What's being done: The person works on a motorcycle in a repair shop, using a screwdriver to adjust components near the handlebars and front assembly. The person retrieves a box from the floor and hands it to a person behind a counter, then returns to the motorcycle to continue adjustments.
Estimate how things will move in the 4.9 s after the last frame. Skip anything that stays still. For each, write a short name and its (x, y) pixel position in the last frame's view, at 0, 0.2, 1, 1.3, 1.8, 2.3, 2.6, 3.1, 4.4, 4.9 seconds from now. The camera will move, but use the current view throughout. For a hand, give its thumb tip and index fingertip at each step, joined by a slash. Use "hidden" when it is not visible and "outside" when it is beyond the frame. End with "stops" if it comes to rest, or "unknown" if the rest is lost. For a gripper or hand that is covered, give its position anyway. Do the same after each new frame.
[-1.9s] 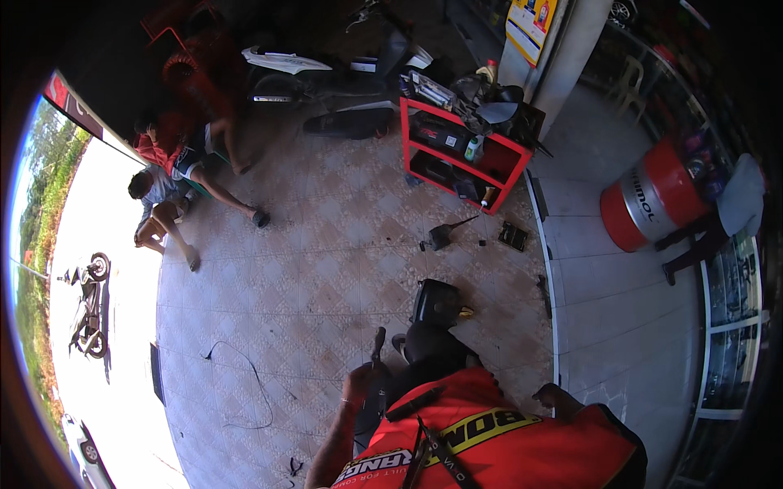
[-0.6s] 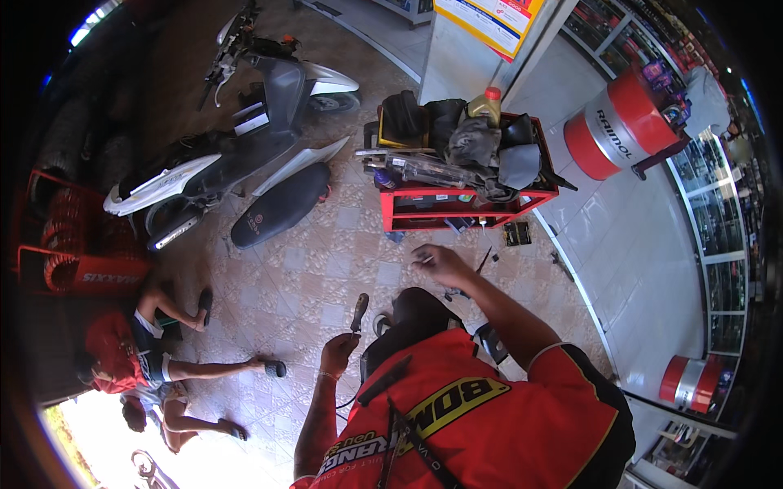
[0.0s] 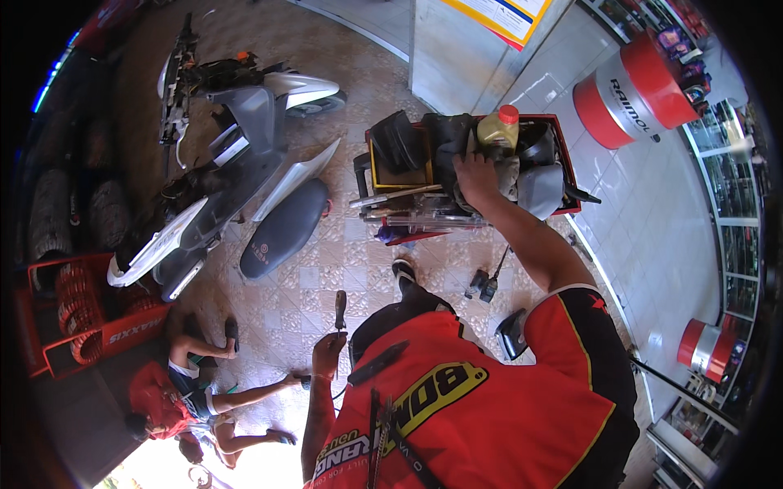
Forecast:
screwdriver with black and yellow handle: (340, 312) (343, 294) (343, 265) (341, 266) (338, 271) (339, 272) (345, 270) (349, 271) (376, 327) (417, 376)
gray rag: (489, 177) (486, 187) (522, 185) (528, 174) (578, 164) (594, 148) (541, 154) (494, 168) (499, 176) (499, 176)
gray plastic funnel: (540, 191) (540, 191) hidden hidden hidden (558, 122) (502, 119) hidden hidden hidden
left hand: (344, 339)/(344, 336) (342, 323)/(343, 320) (338, 294)/(339, 292) (336, 294)/(336, 293) (333, 299)/(334, 298) (334, 300)/(335, 298) (338, 297)/(339, 296) (341, 298)/(342, 296) (365, 341)/(365, 340) (386, 384)/(387, 379)
right hand: (466, 173)/(463, 164) (483, 168)/(478, 159) (544, 191)/(557, 180) (526, 197)/(551, 185) (594, 181)/(606, 170) (612, 171)/(615, 158) (555, 180)/(563, 167) (493, 200)/(518, 186) (382, 320)/(391, 309) (430, 371)/(437, 353)

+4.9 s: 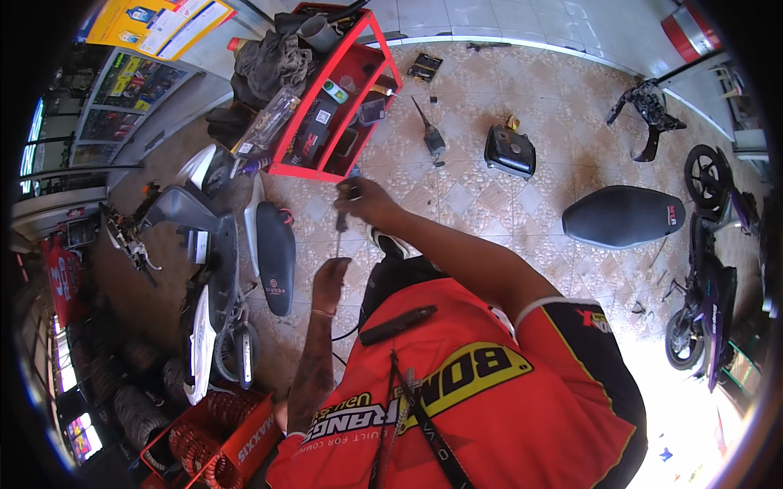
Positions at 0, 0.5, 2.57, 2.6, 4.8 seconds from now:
screwdriver with black and yellow handle: (340, 225) (556, 269) (278, 190) (279, 188) (275, 164)
gray rag: (269, 67) (269, 67) (278, 71) (280, 71) outside
left hand: (348, 264)/(351, 262) (409, 273)/(387, 254) (286, 205)/(291, 213) (286, 203)/(292, 211) (279, 179)/(284, 184)
right hand: (336, 207)/(338, 191) (550, 270)/(559, 285) (272, 95)/(264, 92) (274, 96)/(266, 93) unknown

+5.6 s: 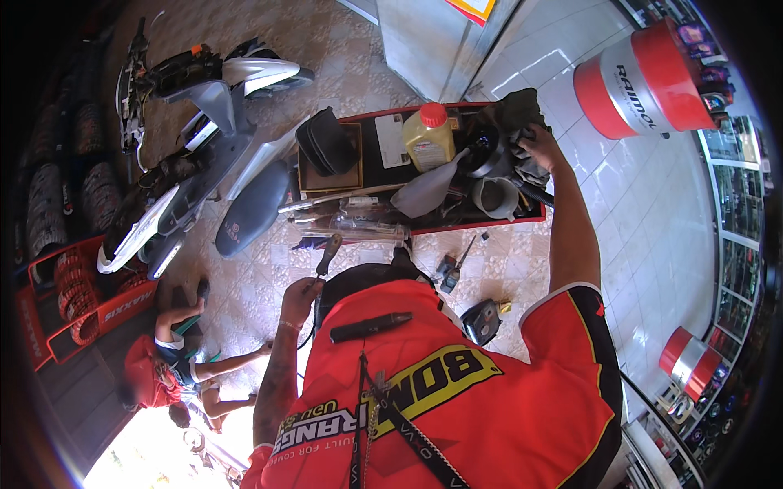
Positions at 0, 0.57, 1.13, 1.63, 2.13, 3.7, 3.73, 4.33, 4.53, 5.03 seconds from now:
screwdriver with black and yellow handle: (328, 257) (322, 251) (330, 280) (337, 307) (330, 345) (415, 427) (415, 429) (354, 430) (370, 434) (385, 436)
left hand: (321, 285)/(322, 284) (317, 279)/(318, 279) (325, 270)/(326, 265) (325, 311)/(326, 307) (319, 350)/(321, 348) (343, 396)/(345, 380) (344, 397)/(346, 380) (353, 411)/(355, 409) (363, 411)/(367, 411) (379, 419)/(385, 415)
right hand: (519, 142)/(526, 129) (532, 141)/(546, 135) (353, 261)/(359, 236) (344, 315)/(356, 298) (332, 357)/(342, 342) (410, 428)/(418, 423) (406, 430)/(415, 424) (356, 454)/(359, 449) (369, 457)/(375, 454) (384, 460)/(389, 453)

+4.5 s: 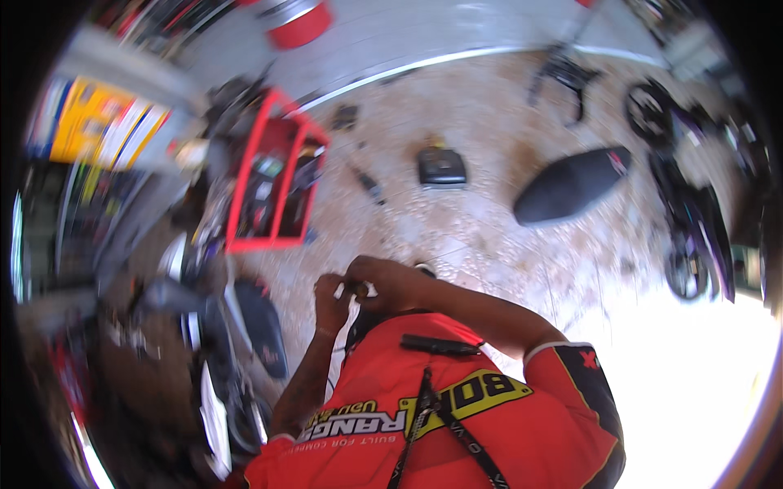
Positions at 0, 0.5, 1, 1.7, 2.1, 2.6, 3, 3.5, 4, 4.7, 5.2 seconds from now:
screwdriver with black and yellow handle: (355, 289) (416, 290) (538, 284) (634, 259) (637, 231) (649, 251) (656, 249) (664, 248) (682, 198) (663, 146) (674, 112)
black pliers: hidden (628, 266) (628, 266) (628, 266) (628, 266) (628, 266) (623, 268) (672, 246) (693, 196) (673, 151) (689, 105)
left hand: (348, 289)/(348, 283) (405, 289)/(406, 281) (522, 285)/(515, 278) (634, 262)/(629, 259) (639, 238)/(633, 237) (653, 259)/(649, 260) (646, 260)/(642, 260) (669, 252)/(663, 253) (683, 206)/(677, 206) (670, 158)/(664, 161) (677, 120)/(672, 121)
right hand: (362, 301)/(351, 286) (428, 302)/(438, 296) (560, 299)/(560, 285) (634, 329)/(632, 335) (626, 304)/(622, 309) (627, 265)/(624, 274) (618, 262)/(617, 273) (672, 253)/(663, 251) (691, 208)/(685, 207) (677, 163)/(672, 165) (688, 108)/(686, 113)

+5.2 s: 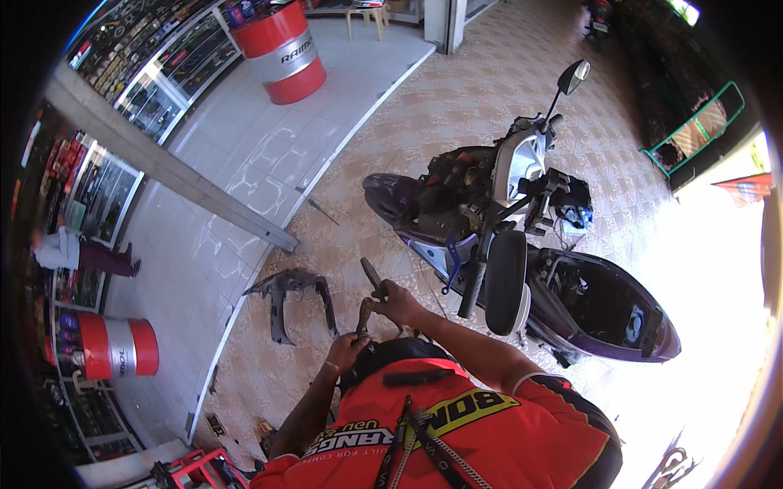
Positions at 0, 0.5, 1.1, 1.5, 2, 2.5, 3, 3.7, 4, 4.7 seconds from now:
screwdriver with black and yellow handle: (363, 317) (360, 248) (415, 181) (456, 169) (492, 145) (503, 140) stops
black pliers: (374, 280) (388, 213) (434, 184) (461, 183) (489, 145) (501, 138) (477, 154) (476, 154) (471, 165) (472, 160)
left hand: (368, 340)/(367, 341) (360, 255)/(361, 254) (404, 175)/(418, 162) (457, 167)/(478, 152) (498, 143)/(516, 138) (510, 136)/(524, 134) stops
right hand: (368, 306)/(382, 296) (367, 233)/(388, 230) (408, 185)/(428, 175) (439, 171)/(458, 176) (472, 136)/(483, 144) (484, 130)/(496, 145) (464, 151)/(482, 155) (465, 151)/(481, 159) stops

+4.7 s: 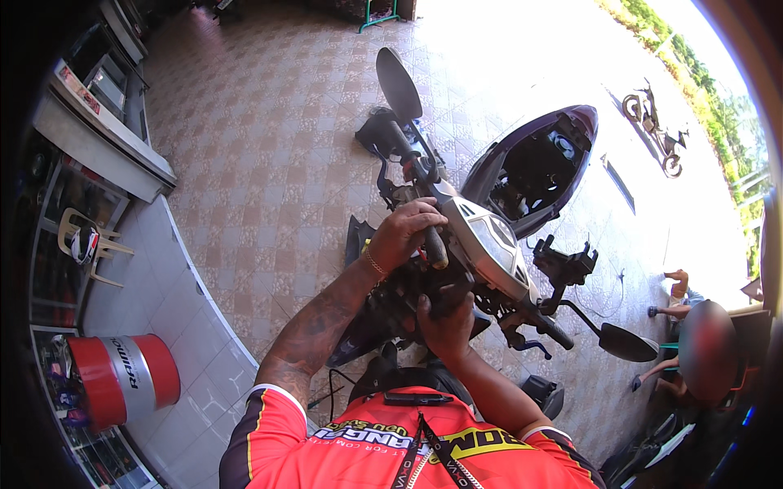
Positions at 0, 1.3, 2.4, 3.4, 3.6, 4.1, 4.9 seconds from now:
screwdriver with black and yellow handle: (434, 247) (435, 239) (335, 339) (209, 332) (191, 316) (184, 218) (297, 132)
black pliers: (449, 297) (456, 327) (434, 362) (215, 324) (200, 310) (200, 217) (299, 148)
left hand: (432, 229)/(444, 220) (428, 225)/(443, 214) (351, 336)/(345, 325) (221, 336)/(222, 329) (203, 317)/(206, 311) (195, 219)/(200, 218) (300, 142)/(305, 146)
right hand: (419, 296)/(444, 282) (434, 338)/(453, 320) (418, 384)/(426, 357) (219, 345)/(221, 314) (203, 327)/(207, 298) (201, 234)/(207, 214) (413, 155)/(413, 159)

